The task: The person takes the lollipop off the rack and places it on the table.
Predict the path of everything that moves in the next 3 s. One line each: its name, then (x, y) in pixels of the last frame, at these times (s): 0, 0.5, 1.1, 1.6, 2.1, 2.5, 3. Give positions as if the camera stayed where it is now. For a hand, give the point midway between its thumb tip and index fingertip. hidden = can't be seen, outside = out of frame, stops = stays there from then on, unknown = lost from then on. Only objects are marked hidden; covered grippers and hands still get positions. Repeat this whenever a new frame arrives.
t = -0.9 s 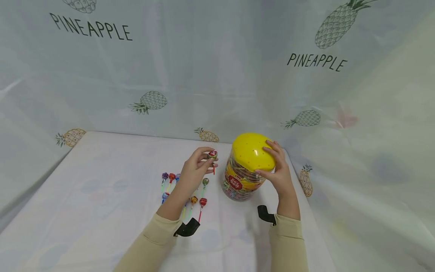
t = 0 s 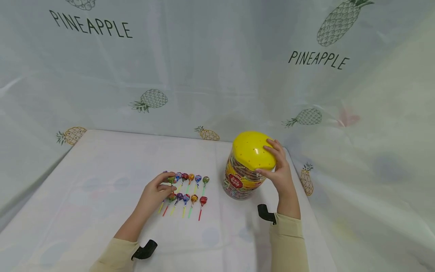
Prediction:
red and green wrapped lollipop with red stick: (171, 181) (156, 187) (155, 193) stops
left hand: (174, 182) (157, 188) (154, 196) (157, 198) stops

